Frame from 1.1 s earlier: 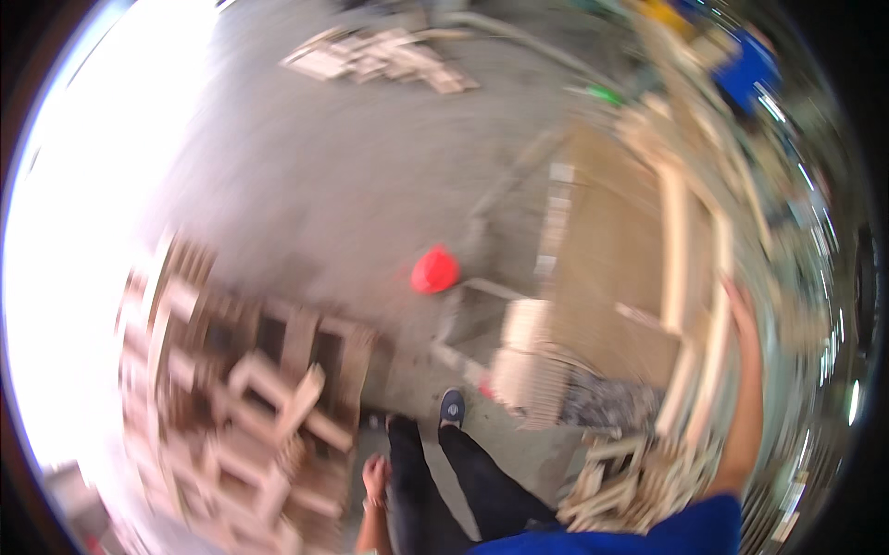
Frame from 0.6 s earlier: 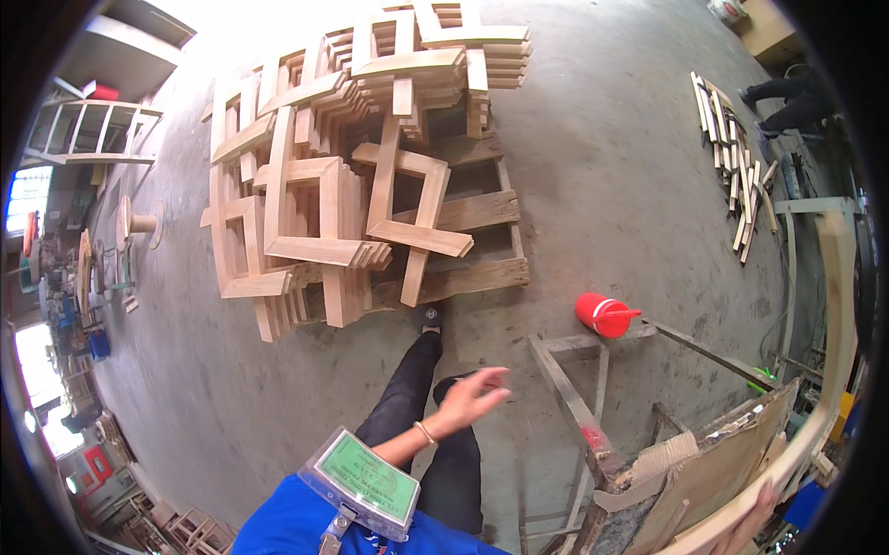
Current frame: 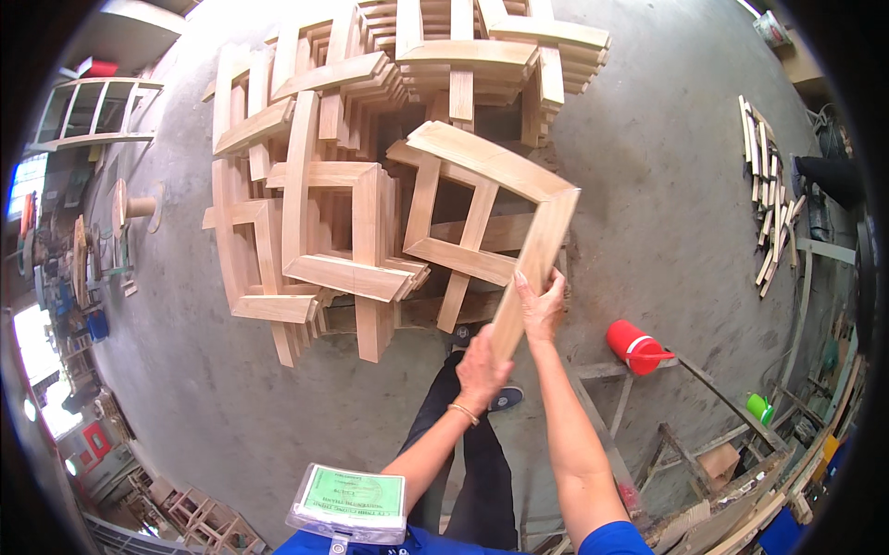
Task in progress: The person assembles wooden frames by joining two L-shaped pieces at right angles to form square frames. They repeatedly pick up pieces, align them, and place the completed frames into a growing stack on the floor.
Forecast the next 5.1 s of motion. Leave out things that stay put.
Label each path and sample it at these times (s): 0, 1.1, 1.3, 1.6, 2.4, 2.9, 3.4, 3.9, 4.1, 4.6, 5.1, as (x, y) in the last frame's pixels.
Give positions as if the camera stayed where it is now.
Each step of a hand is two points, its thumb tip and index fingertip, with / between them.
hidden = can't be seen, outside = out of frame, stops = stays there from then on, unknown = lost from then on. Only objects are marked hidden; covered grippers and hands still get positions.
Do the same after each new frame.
L-shaped wooden piece: (549, 229) (469, 221) (455, 206) (469, 228) (473, 213) stops
L-shaped wooden piece: (734, 526) (734, 526) (734, 526) (734, 526) (774, 487) (589, 412) (438, 250) (431, 198) (423, 202) (414, 214) (410, 208)
thin metal hand tool: hidden (523, 401) (511, 390) (592, 453) hidden hidden (434, 237) (432, 184) (441, 196) (471, 279) (462, 279)
left hand: (511, 361)/(492, 320) (460, 312)/(441, 290) (455, 301)/(439, 290) (469, 302)/(437, 270) (521, 383)/(518, 359) (488, 411)/(467, 368) (424, 427)/(418, 409) (433, 436)/(428, 424) stops
right hand: (515, 273)/(554, 264) (511, 409)/(512, 409) (505, 407)/(506, 405) (588, 474)/(582, 464) (731, 522)/(744, 512) (622, 432)/(621, 392) (417, 261)/(445, 238) (410, 199)/(446, 194) (415, 214)/(451, 193) (485, 292)/(490, 259) (476, 292)/(483, 261)

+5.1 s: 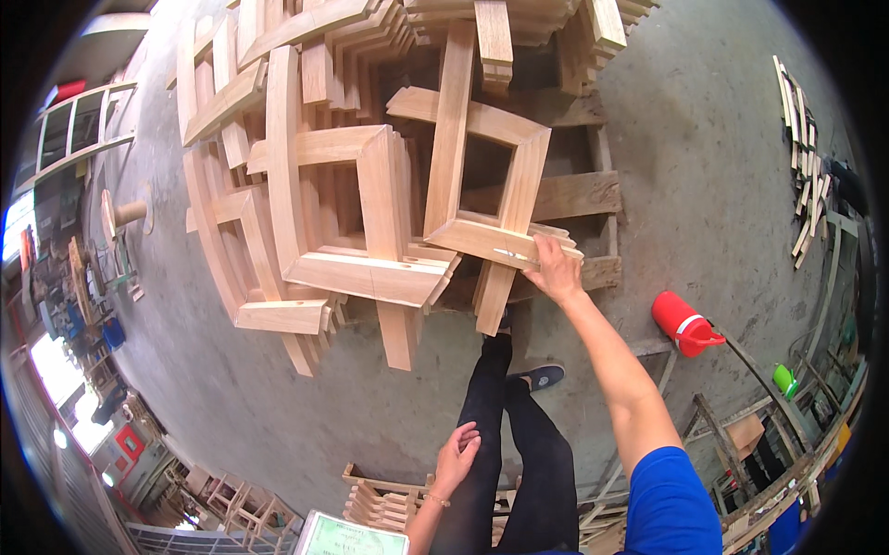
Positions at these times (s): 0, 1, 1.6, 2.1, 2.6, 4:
L-shaped wooden piece: (446, 169) (463, 179) (463, 179) (463, 179) hidden hidden
thin metal hand tool: (513, 255) (535, 255) (574, 468) hidden hidden outside
left hand: (479, 437)/(474, 422) (463, 437)/(455, 423) (499, 468)/(491, 465) (587, 510)/(578, 505) outside outside
right hand: (529, 271)/(537, 234) (545, 271)/(560, 253) (568, 480)/(561, 477) (484, 549)/(480, 541) (435, 538)/(437, 526) outside

